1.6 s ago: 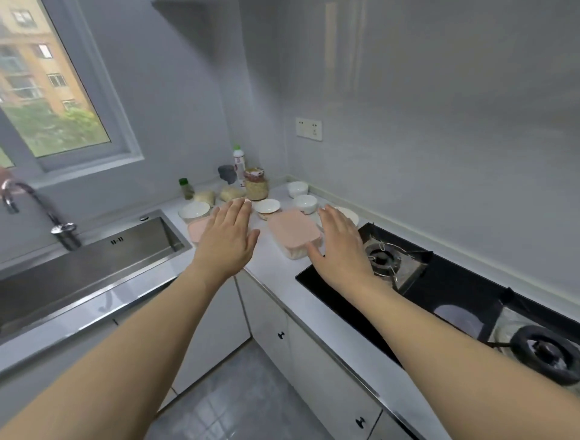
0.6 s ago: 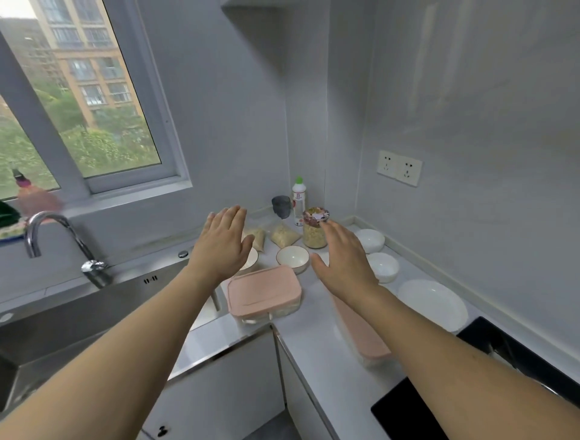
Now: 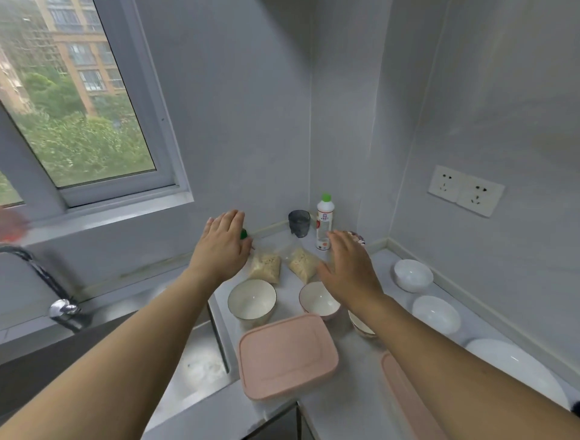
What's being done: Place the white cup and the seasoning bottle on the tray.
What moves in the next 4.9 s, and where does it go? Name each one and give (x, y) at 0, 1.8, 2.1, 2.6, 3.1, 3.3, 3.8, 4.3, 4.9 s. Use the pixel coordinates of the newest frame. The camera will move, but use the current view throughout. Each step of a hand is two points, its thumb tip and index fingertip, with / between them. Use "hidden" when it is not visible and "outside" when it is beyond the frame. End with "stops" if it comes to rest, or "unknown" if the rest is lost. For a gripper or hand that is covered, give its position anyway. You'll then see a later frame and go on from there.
gray glass cup: (299, 223) (291, 205) (305, 200) (464, 261) hidden hidden hidden hidden hidden
small green-capped seasoning jar: (244, 235) hidden hidden (382, 249) outside hidden hidden hidden hidden
left hand: (248, 234)/(240, 209) (237, 224)/(237, 216) (251, 203)/(253, 198) (392, 234)/(391, 222) outside unknown
right hand: (322, 261)/(329, 233) (295, 212)/(293, 211) (313, 204)/(309, 207) (481, 283)/(471, 281) unknown

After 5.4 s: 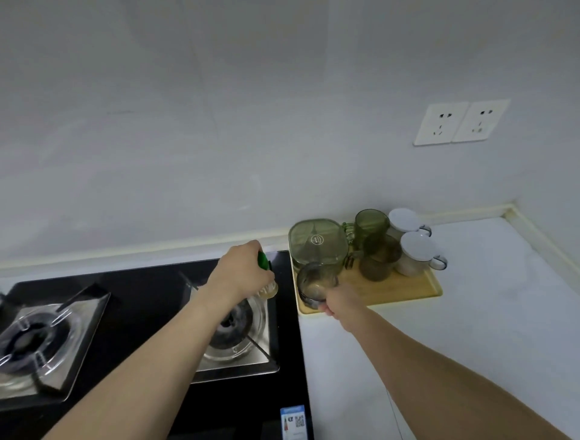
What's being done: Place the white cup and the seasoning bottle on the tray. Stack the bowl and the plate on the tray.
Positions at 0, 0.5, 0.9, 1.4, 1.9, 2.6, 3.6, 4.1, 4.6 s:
small green-capped seasoning jar: (266, 277) (271, 280) (305, 262) (398, 270) (433, 281) (426, 277) (426, 277) hidden hidden
left hand: (268, 272)/(260, 262) (275, 276)/(268, 265) (321, 262)/(308, 245) (420, 275)/(416, 254) (449, 279)/(453, 264) (445, 278)/(450, 256) outside unknown
right hand: (327, 291)/(324, 298) (325, 294)/(325, 301) (363, 289)/(356, 297) (423, 313)/(427, 311) (456, 320)/(463, 316) (458, 316)/(466, 305) outside/(122, 404) outside outside

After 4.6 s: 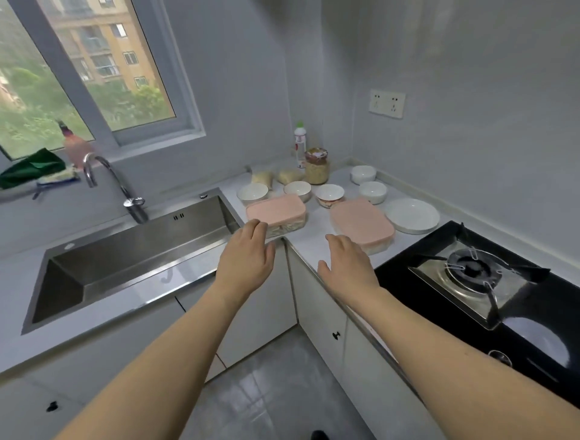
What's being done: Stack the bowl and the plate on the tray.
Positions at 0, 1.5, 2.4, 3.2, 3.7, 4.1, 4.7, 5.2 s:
tall white bottle with green cap: (300, 145) (300, 145) (295, 143) (292, 144) (277, 124) (268, 122) (297, 135) (356, 199)
metal spoon: hidden hidden (250, 166) (247, 172) (244, 159) (237, 145) (267, 139) (304, 209)
left hand: (269, 241)/(262, 231) (223, 154)/(223, 152) (245, 163)/(249, 161) (242, 169)/(243, 171) (236, 152)/(238, 155) (231, 138)/(231, 138) (259, 134)/(255, 136) (317, 181)/(317, 185)
right hand: (323, 258)/(329, 234) (266, 152)/(276, 145) (292, 133)/(295, 127) (289, 134)/(291, 130) (275, 117)/(276, 113) (267, 112)/(269, 108) (295, 119)/(300, 113) (355, 174)/(364, 168)

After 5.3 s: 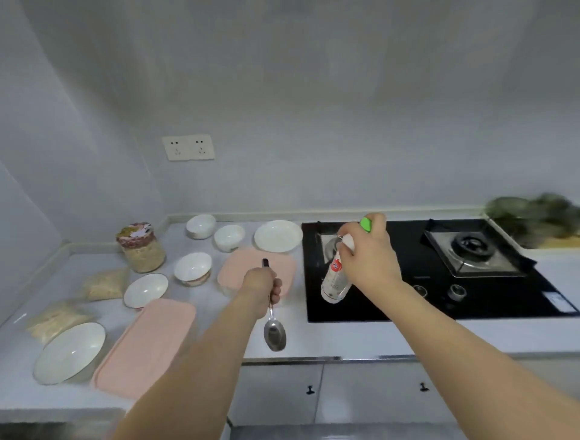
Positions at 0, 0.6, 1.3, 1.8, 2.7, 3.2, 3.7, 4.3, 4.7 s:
tall white bottle with green cap: (340, 268) outside outside outside outside outside outside stops
metal spoon: (271, 313) (514, 364) outside outside (558, 241) (543, 236) (544, 231) (537, 234) (537, 234)
left hand: (269, 278)/(275, 277) (527, 339)/(522, 337) outside outside (577, 244)/(579, 239) (564, 236)/(558, 233) (571, 227)/(559, 230) (562, 233)/(567, 231) (564, 232)/(559, 231)
right hand: (342, 241)/(342, 232) outside outside outside outside outside outside outside outside

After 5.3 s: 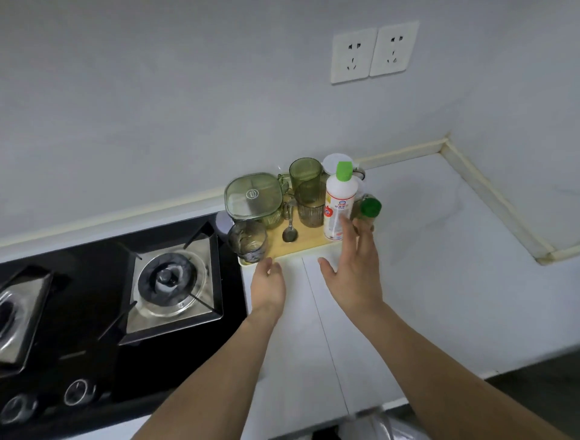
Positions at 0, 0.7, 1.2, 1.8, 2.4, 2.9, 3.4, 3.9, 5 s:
left hand: (273, 264)/(269, 257) (43, 386)/(58, 362) outside outside outside outside outside outside outside
right hand: (321, 260)/(345, 216) (116, 375)/(115, 321) outside outside outside outside outside outside outside

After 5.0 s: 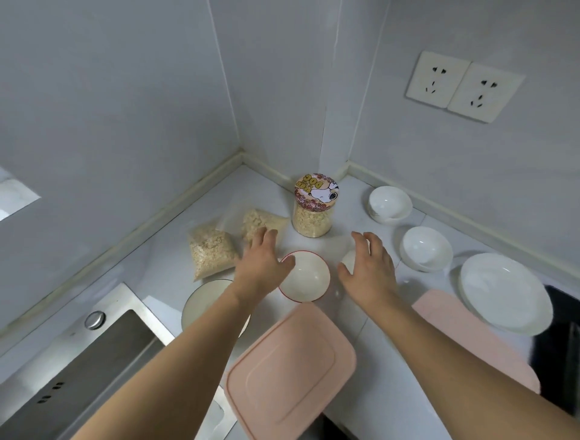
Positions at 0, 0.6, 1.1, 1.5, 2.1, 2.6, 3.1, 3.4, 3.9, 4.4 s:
large dark-rimmed bowl: (213, 308) (222, 311) (327, 245) (485, 267) (482, 277) (519, 285) outside hidden hidden hidden
white plate: (505, 293) (505, 293) (505, 293) (505, 293) (506, 294) outside outside hidden hidden hidden
left hand: (293, 253)/(274, 228) (262, 318)/(226, 273) (367, 272)/(343, 207) (521, 309)/(504, 235) (518, 317)/(497, 248) (554, 329)/(537, 246) outside unknown
right hand: (340, 263)/(355, 234) (305, 282)/(311, 249) (412, 251)/(433, 227) (560, 312)/(568, 321) (516, 333)/(501, 322) outside outside unknown

